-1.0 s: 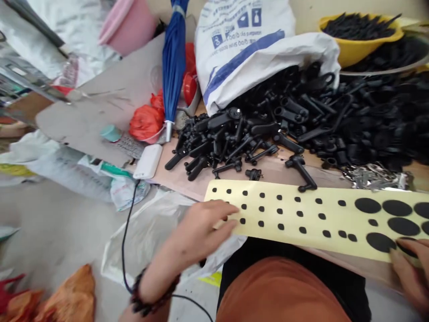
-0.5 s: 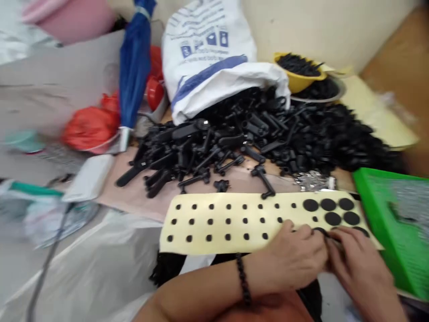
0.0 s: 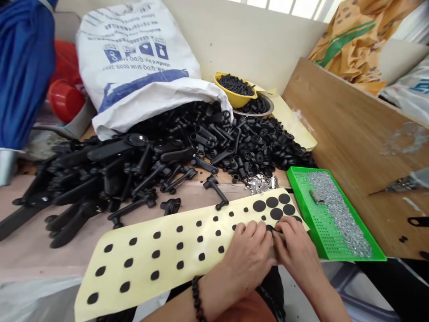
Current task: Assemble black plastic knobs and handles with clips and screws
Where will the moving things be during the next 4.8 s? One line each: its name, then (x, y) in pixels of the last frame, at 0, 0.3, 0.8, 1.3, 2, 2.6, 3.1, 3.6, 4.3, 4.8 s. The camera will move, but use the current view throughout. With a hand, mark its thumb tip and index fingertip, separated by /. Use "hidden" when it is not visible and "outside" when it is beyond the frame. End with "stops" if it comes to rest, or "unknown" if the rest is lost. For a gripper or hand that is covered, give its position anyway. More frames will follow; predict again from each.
black plastic crank handle: (217, 191) (217, 191) (217, 191) (216, 186) (247, 215) (247, 220) (245, 221) (245, 220) (242, 220) (239, 219)
round black adhesive pad: (270, 229) (265, 232) (269, 236) (269, 228) (268, 215) (264, 218) (260, 221) (259, 220) (257, 222) (254, 219)
left hand: (274, 259)/(270, 239) (265, 258)/(266, 248) (215, 209)/(219, 191) (216, 193)/(220, 184) (248, 224)/(255, 207) (242, 229)/(255, 212) (246, 228)/(256, 215) (249, 225)/(257, 214) (255, 223)/(257, 222) (252, 222)/(252, 214)
right hand: (276, 231)/(275, 234) (273, 237)/(273, 245) (276, 242)/(275, 248) unknown

